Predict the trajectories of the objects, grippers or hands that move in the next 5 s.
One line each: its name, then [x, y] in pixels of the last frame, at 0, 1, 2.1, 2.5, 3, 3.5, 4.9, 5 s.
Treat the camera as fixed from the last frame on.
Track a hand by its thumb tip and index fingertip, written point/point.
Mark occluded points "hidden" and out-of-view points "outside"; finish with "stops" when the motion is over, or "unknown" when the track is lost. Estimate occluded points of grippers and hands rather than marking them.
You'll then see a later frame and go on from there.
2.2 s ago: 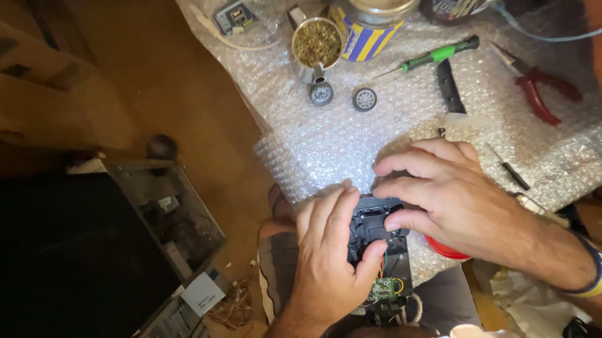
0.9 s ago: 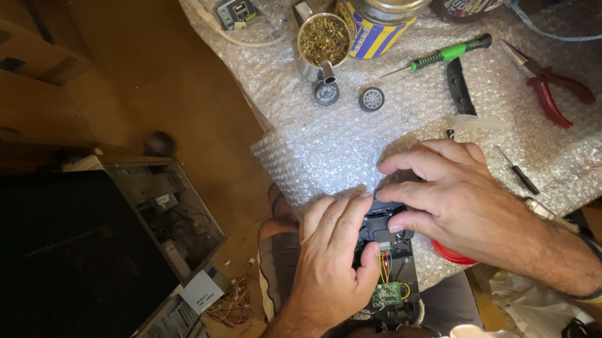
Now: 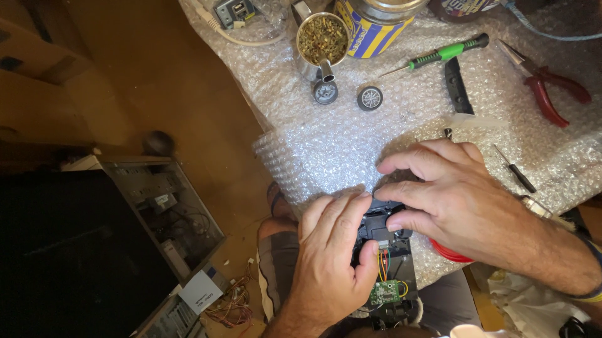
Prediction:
black toy car chassis with circuit board: [383, 262] [387, 264] [388, 258] [399, 273] [400, 286] stops
left hand: [371, 239]/[367, 196] [375, 242]/[372, 200] [377, 237]/[373, 195] [379, 245]/[378, 203] [378, 252]/[383, 214] [374, 250]/[380, 216] [376, 253]/[394, 224] [376, 252]/[394, 224]
right hand: [388, 227]/[378, 197] [389, 252]/[382, 200] [390, 248]/[385, 198] [430, 254]/[420, 195] [580, 313]/[588, 266] outside/[494, 295] outside/[497, 314] outside/[496, 312]

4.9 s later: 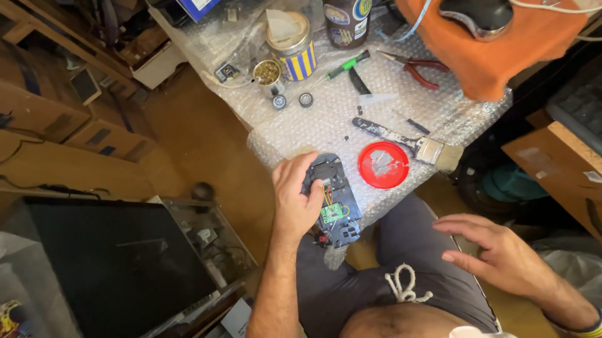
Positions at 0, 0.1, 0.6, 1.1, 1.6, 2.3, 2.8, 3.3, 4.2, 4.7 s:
black toy car chassis with circuit board: [332, 198] [331, 198] [332, 199] [332, 199] [332, 193] [335, 185] [334, 185] [334, 186] [331, 193] [330, 195]
left hand: [316, 181]/[317, 156] [316, 181]/[317, 156] [317, 181]/[316, 155] [318, 181]/[316, 154] [318, 177]/[317, 153] [322, 171]/[319, 148] [321, 170]/[319, 147] [321, 172]/[318, 148] [318, 177]/[317, 151] [317, 179]/[317, 151]
right hand: [445, 258]/[434, 230] [444, 258]/[434, 229] [442, 256]/[431, 228] [443, 255]/[431, 227] [438, 251]/[426, 226] [434, 243]/[422, 224] [434, 244]/[422, 224] [434, 246]/[420, 225] [434, 255]/[421, 231] [434, 259]/[421, 235]

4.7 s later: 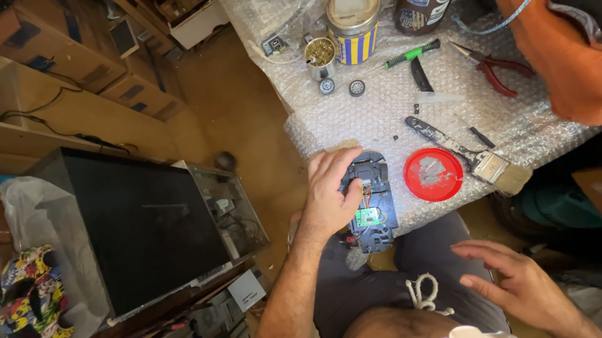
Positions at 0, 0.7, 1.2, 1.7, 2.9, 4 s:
flat black plastic strip: [420, 75] [420, 75] [420, 75] [420, 75] [457, 150] [411, 287]
right hand: [465, 282]/[454, 254] [465, 283]/[453, 255] [465, 282]/[453, 254] [499, 193]/[492, 169] [448, 158]/[458, 145] [418, 292]/[421, 295]

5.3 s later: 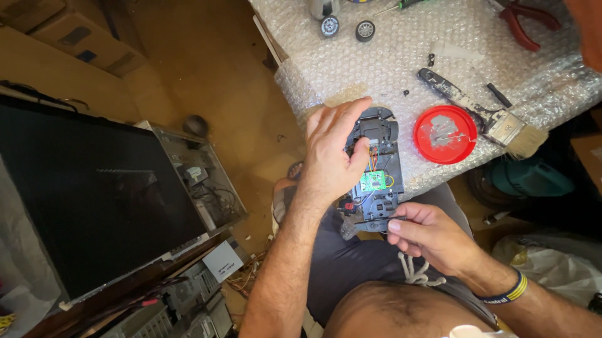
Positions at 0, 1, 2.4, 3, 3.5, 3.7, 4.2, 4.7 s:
flat black plastic strip: [381, 225] [383, 225] [380, 224] [380, 224] [417, 246] [444, 248] [549, 261] [570, 213]
right hand: [390, 227]/[393, 228] [390, 226]/[396, 224] [389, 224]/[397, 224] [389, 225]/[397, 223] [428, 252]/[434, 260] [456, 258]/[461, 266] [567, 254]/[563, 243] [536, 220]/[580, 201]

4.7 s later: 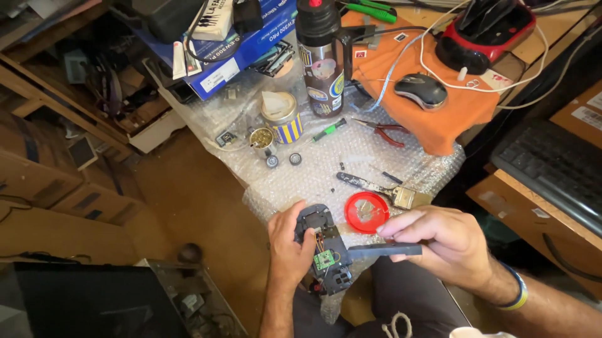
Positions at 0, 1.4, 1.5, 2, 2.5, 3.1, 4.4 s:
black toy car chassis with circuit board: [324, 247] [324, 247] [325, 246] [323, 247] [318, 245] [314, 236] [311, 232]
flat black plastic strip: [385, 250] [395, 211] [399, 211] [403, 207] [354, 208] [314, 209] [306, 206]
left hand: [308, 230]/[303, 204] [309, 230]/[304, 203] [309, 230]/[304, 203] [308, 229]/[303, 203] [303, 229]/[299, 204] [297, 218]/[294, 195] [293, 210]/[290, 193]
right hand: [390, 259]/[402, 241] [409, 203]/[414, 208] [414, 202]/[409, 199] [413, 195]/[403, 190] [341, 231]/[326, 205] [325, 233]/[310, 205] [329, 235]/[319, 212]

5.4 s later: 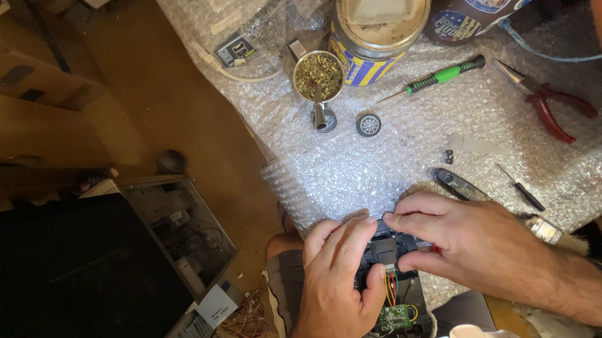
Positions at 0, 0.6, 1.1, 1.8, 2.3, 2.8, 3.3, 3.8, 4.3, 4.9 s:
black toy car chassis with circuit board: [390, 284] [390, 285] [391, 283] [390, 283] [390, 283] [389, 283] [389, 284] [388, 273] [384, 253] [384, 255]
left hand: [379, 262]/[372, 222] [378, 262]/[373, 223] [377, 260]/[368, 220] [378, 260]/[372, 223] [377, 260]/[372, 223] [376, 261]/[371, 223] [376, 261]/[371, 223] [377, 257]/[369, 219] [368, 240]/[366, 214] [366, 246]/[364, 212]

